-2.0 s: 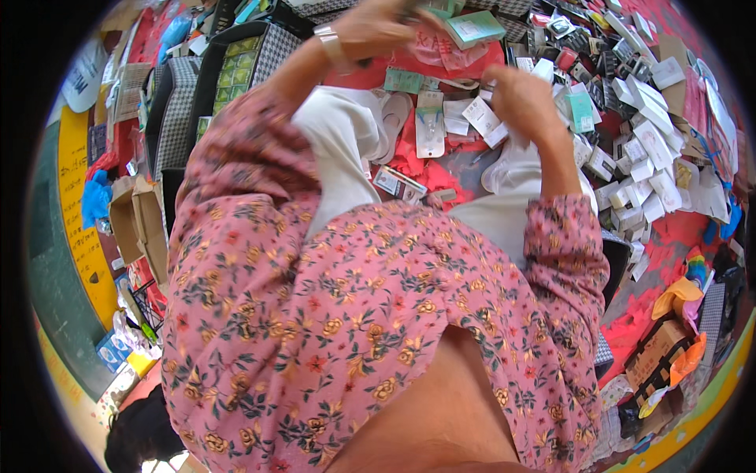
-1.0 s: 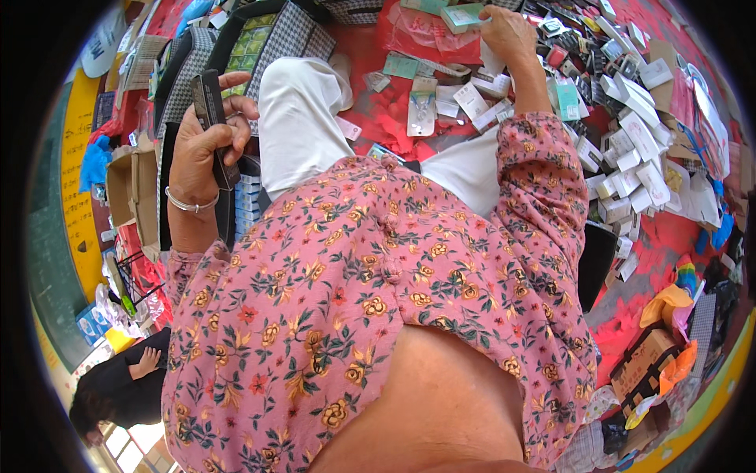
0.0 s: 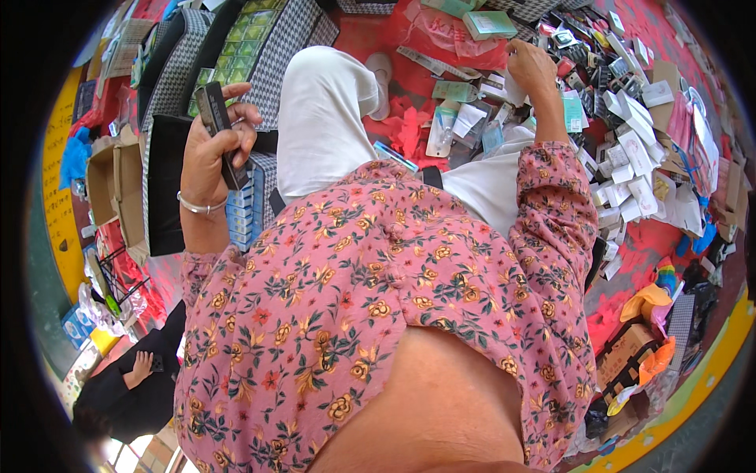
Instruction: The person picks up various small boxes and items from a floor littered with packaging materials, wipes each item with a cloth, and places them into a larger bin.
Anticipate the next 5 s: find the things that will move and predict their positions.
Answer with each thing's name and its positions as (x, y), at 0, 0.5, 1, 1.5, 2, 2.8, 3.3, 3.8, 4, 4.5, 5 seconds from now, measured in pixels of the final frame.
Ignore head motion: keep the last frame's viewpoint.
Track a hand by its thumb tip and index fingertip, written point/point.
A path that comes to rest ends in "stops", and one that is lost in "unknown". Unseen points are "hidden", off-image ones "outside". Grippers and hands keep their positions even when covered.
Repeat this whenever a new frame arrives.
slim black box: (222, 134) (211, 106) (414, 38) (456, 31) (496, 28) (481, 1) outside outside (485, 10) (476, 29) (478, 56)
white cloth: (515, 88) (511, 86) (522, 58) outside (571, 37) (512, 67) (510, 66) (521, 63) (532, 20) (548, 45) (473, 26)
left hand: (241, 132)/(250, 85) (216, 81)/(226, 61) (411, 5)/(430, 17) outside/(508, 1) outside/(513, 21) outside outside outside outside outside/(496, 16) outside/(511, 6)
right hand: (516, 53)/(512, 47) (514, 52)/(510, 46) (547, 40)/(545, 33) outside (605, 26)/(609, 22) (500, 23)/(507, 40) (514, 15)/(505, 26) (543, 12)/(534, 26) outside/(554, 4) (579, 15)/(568, 26) outside

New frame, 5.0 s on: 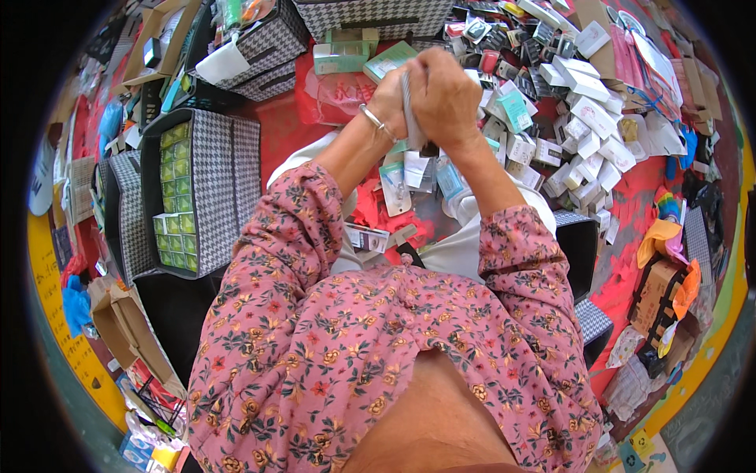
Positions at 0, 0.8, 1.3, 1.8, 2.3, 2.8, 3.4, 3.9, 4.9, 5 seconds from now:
slim black box: (425, 132) (392, 80) (411, 61) (407, 47) (419, 56) (433, 95) (394, 72) (403, 74) (415, 55) (412, 55)
white cloth: (412, 112) (446, 140) (445, 124) (454, 120) (398, 84) (472, 49) (477, 85) (453, 94) (438, 138) (432, 133)
left hand: (420, 59)/(439, 67) (357, 49)/(368, 50) (361, 29)/(399, 30) (376, 25)/(394, 23) (400, 49)/(429, 50) (447, 69)/(459, 73) (379, 45)/(394, 49) (369, 62)/(376, 61) (403, 29)/(395, 12) (374, 15)/(387, 10)
right hand: (417, 60)/(425, 62) (434, 102)/(444, 103) (449, 85)/(440, 90) (480, 68)/(458, 81) (408, 83)/(417, 69) (498, 40)/(495, 35) (500, 67)/(492, 57) (465, 91)/(467, 86) (438, 76)/(424, 81) (429, 82)/(423, 91)

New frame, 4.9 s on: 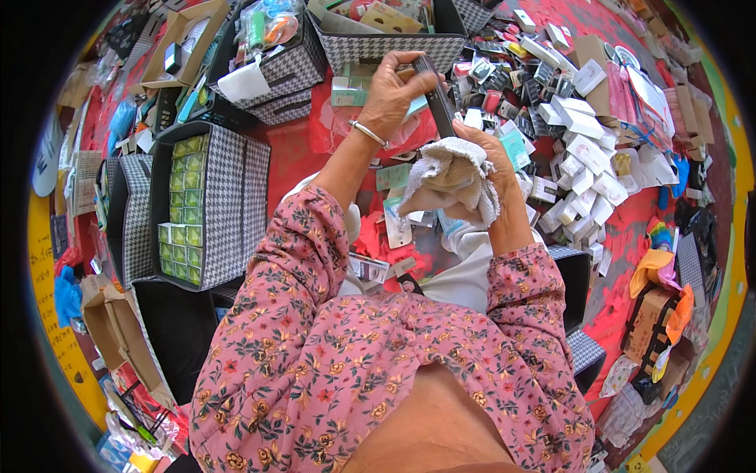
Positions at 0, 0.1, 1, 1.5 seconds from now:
slim black box: (436, 98) (433, 99) (456, 98) (448, 81)
white cloth: (451, 180) (446, 175) (463, 152) (462, 103)
left hand: (428, 72)/(420, 52) (402, 55)/(413, 50) (445, 86)/(450, 82) (455, 98)/(465, 88)
right hand: (456, 121)/(442, 124) (448, 127)/(440, 134) (467, 129)/(475, 119) (481, 92)/(486, 92)

